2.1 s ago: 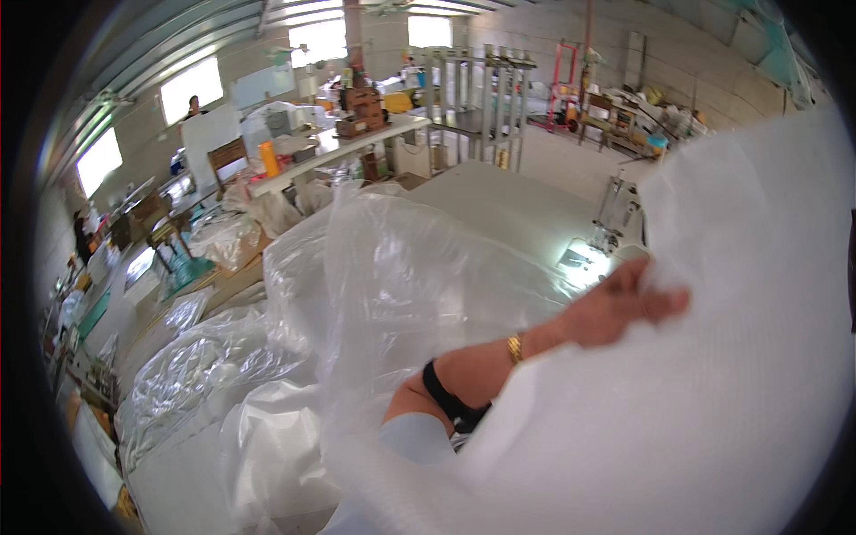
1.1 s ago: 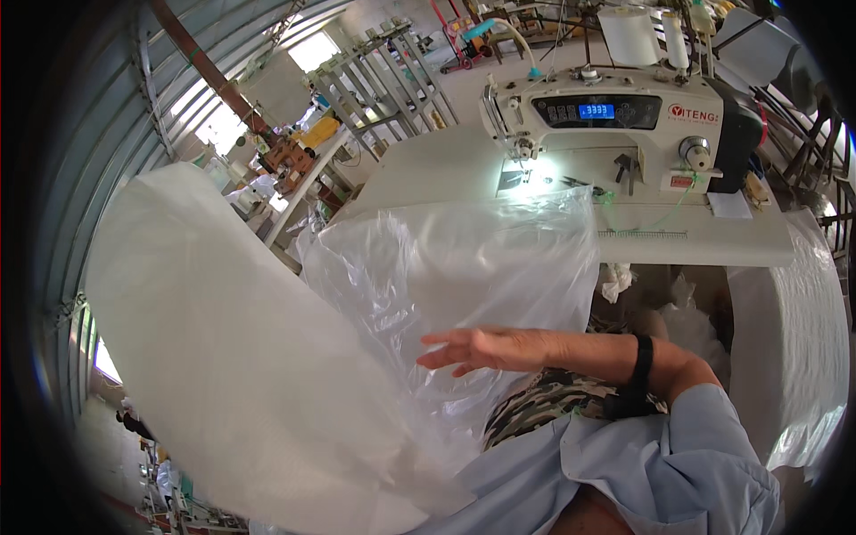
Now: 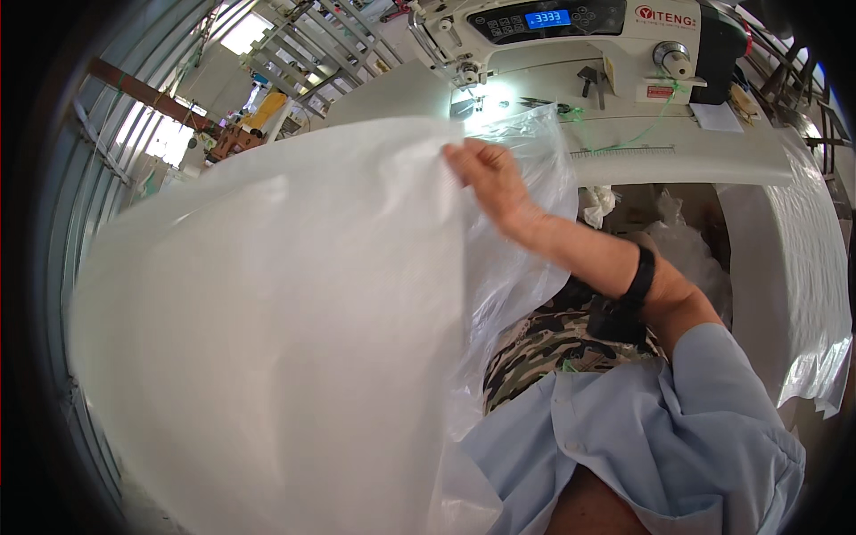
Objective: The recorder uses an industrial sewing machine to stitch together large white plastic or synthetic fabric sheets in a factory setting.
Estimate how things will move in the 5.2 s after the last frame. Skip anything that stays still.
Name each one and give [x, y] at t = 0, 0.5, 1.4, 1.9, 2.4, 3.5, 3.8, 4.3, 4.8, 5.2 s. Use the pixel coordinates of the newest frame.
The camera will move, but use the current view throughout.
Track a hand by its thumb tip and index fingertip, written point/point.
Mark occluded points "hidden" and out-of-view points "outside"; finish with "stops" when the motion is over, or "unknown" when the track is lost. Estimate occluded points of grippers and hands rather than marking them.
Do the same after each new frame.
white woven plastic sheet: [288, 328] [414, 255] [404, 239] [390, 257] [369, 254] [377, 282] [418, 263] [418, 252] [429, 254] [428, 246]
clear plastic film sheet: [515, 267] [515, 267] [515, 267] [519, 136] [483, 161] [458, 202] [469, 208] [488, 231] [492, 222] [502, 197]
white woven plastic sheet: [522, 274] [522, 274] [522, 274] [522, 274] [525, 227] [508, 250] [501, 259] [503, 275] [519, 274] [524, 253]
dark metal thread snips: [548, 106] [548, 106] [549, 100] [562, 93] stops
left hand: [211, 339]/[202, 328] [293, 299]/[278, 276] [513, 140]/[507, 142] [519, 144]/[516, 146] [486, 131]/[477, 130] [472, 145]/[463, 151] [455, 136]/[450, 142] [425, 84]/[412, 100] [418, 72]/[412, 87] [428, 65]/[423, 80]
right hand: [442, 151]/[441, 175] [519, 145]/[530, 149] [576, 110]/[571, 104] [541, 121]/[548, 115] [497, 127]/[497, 124] [478, 139]/[482, 141] [467, 128]/[472, 134] [473, 187]/[479, 152] [475, 177]/[489, 189] [512, 159]/[515, 152]

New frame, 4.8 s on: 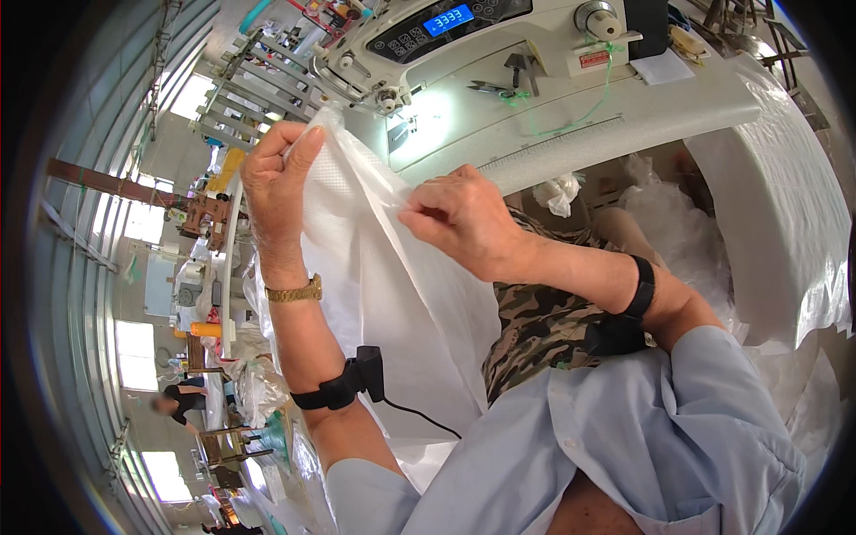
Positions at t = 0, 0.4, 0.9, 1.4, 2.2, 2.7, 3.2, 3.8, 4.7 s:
white woven plastic sheet: [381, 308] [378, 299] [384, 275] [384, 285] [330, 310] [308, 292] [311, 284] [334, 270] [346, 288]
clear plastic film sheet: [435, 261] [432, 238] hidden hidden hidden hidden hidden hidden hidden
white woven plastic sheet: [468, 314] [467, 292] [476, 275] [494, 273] hidden hidden hidden hidden hidden
left hand: [319, 129]/[320, 145] [327, 117]/[328, 133] [347, 131]/[347, 146] [390, 143]/[394, 163] [427, 147]/[419, 176] [400, 129]/[396, 147] [400, 125]/[399, 144] [425, 132]/[415, 141] [442, 172]/[420, 146]
right hand: [408, 217]/[428, 222] [437, 191]/[439, 181] [420, 193]/[446, 181] [406, 176]/[440, 200] [473, 206]/[449, 151] [408, 154]/[415, 176] [429, 153]/[419, 124] [440, 143]/[435, 138] [429, 146]/[432, 139]

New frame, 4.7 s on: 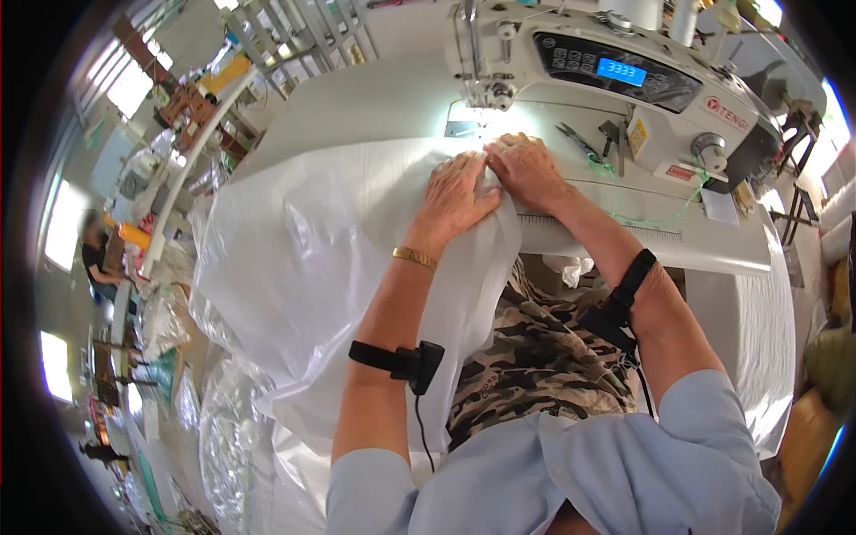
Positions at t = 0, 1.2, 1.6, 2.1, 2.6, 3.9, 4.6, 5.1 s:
white woven plastic sheet: [341, 274] [362, 220] [357, 228] [347, 235] [337, 241] [359, 273] [359, 298] [364, 304]
left hand: [493, 193]/[481, 153] [484, 168]/[474, 150] [479, 175]/[474, 158] unknown
right hand: [489, 159]/[491, 152] [492, 118]/[501, 111] [494, 112]/[500, 108] [487, 116]/[500, 106] [513, 196]/[514, 186] [541, 346]/[550, 339] [553, 303]/[562, 298] [560, 314]/[577, 310]

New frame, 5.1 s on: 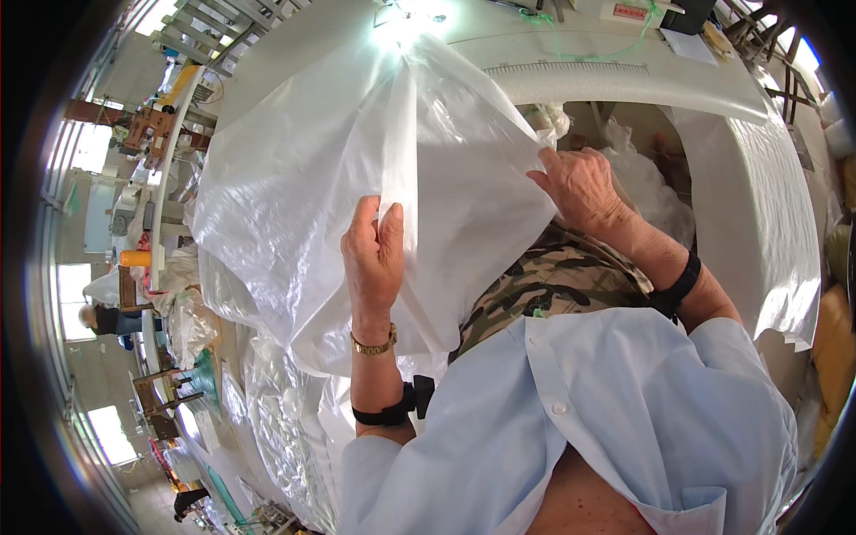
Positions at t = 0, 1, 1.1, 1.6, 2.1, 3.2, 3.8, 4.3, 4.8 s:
white woven plastic sheet: [314, 207] [317, 222] [316, 224] [307, 194] [282, 169] [291, 206] [292, 222] [302, 217] [263, 146]
clear plastic film sheet: [461, 174] [448, 169] [443, 171] [427, 174] [386, 218] [428, 181] [419, 177] hidden hidden
white woven plastic sheet: [481, 214] [484, 160] [484, 160] [484, 160] [484, 160] [468, 164] [395, 187] [364, 161] hidden
left hand: [395, 206]/[388, 211] [430, 207]/[411, 220] [428, 207]/[414, 216] [399, 209]/[405, 223] [334, 192]/[348, 207] [390, 203]/[393, 227] [401, 204]/[395, 209] [407, 209]/[406, 220] [315, 173]/[310, 171]
right hand: [534, 178]/[552, 170] [452, 251]/[465, 242] [448, 261]/[457, 253] [422, 299]/[422, 291] [395, 166]/[399, 174] [523, 151]/[526, 133] [481, 194]/[497, 190] [424, 259]/[431, 253] [330, 197]/[322, 188]

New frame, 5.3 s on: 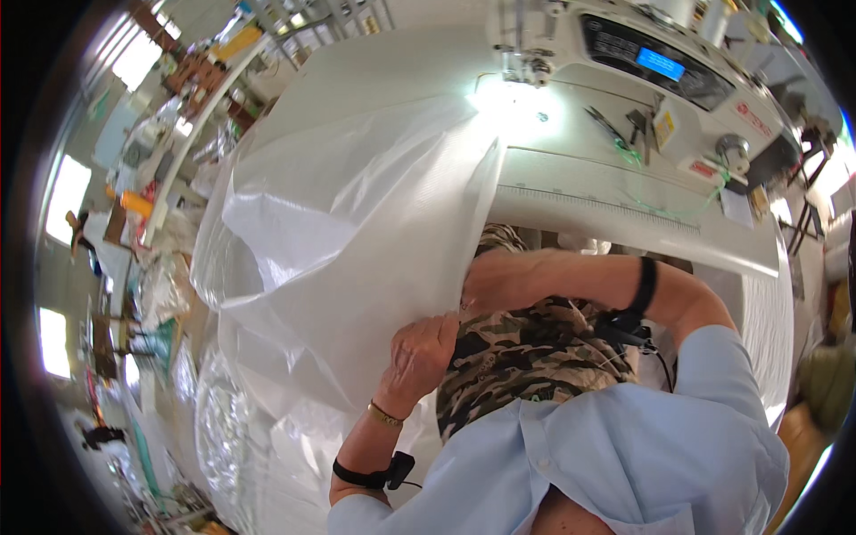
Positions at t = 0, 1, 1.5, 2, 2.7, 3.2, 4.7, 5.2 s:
white woven plastic sheet: [354, 254] [365, 275] [368, 268] [388, 259] [384, 217] [367, 184] [387, 247] [357, 232]
white woven plastic sheet: hidden hidden hidden hidden hidden hidden [474, 261] [510, 324]
left hand: [448, 329]/[450, 322] [453, 304]/[450, 302] [455, 314]/[457, 298] [527, 322]/[529, 315] [498, 250]/[492, 251] [511, 155]/[504, 154] [413, 184]/[399, 152] [404, 190]/[398, 157]
right hand: [472, 308]/[471, 295] [500, 208]/[504, 200] [508, 157]/[513, 153] [514, 139]/[517, 130] [509, 163]/[510, 134] [523, 156]/[510, 134] [477, 314]/[493, 299] [544, 409]/[557, 394]

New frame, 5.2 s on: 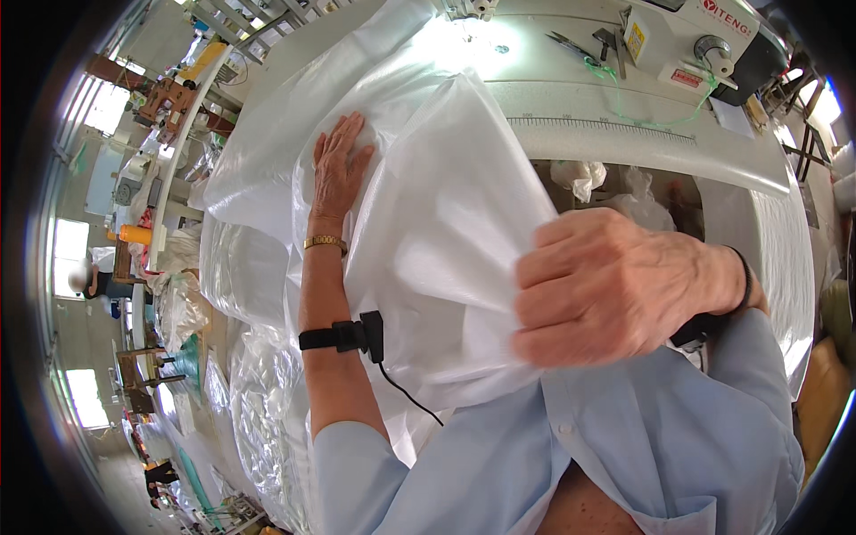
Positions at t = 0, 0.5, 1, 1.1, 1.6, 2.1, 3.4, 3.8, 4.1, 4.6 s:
white woven plastic sheet: [334, 201] [356, 215] [354, 189] [352, 194] [335, 183] [353, 197] [373, 256] [385, 258] [378, 235] [342, 160]
clear plastic film sheet: [441, 247] [477, 236] [477, 236] [477, 236] [436, 229] [472, 264] [481, 267] hidden hidden hidden
white woven plastic sheet: [461, 247] [552, 252] [552, 252] [552, 252] [552, 252] [552, 252] [535, 250] [510, 271] [497, 267] hidden
left hand: [374, 150]/[362, 119] [378, 153]/[365, 126] [426, 263]/[410, 254] [401, 261]/[392, 254] [307, 228]/[302, 222] [402, 279]/[391, 277] [480, 296]/[473, 307] [486, 303]/[484, 304] [452, 301]/[452, 305] [410, 289]/[403, 285]
right hand: [541, 352]/[553, 333] [492, 216]/[483, 206] [404, 461]/[348, 397] [434, 477]/[386, 435] [439, 152]/[448, 147] [460, 309]/[461, 318] [591, 313]/[594, 307] [516, 371]/[521, 360] [479, 371]/[470, 364] [340, 307]/[332, 295]

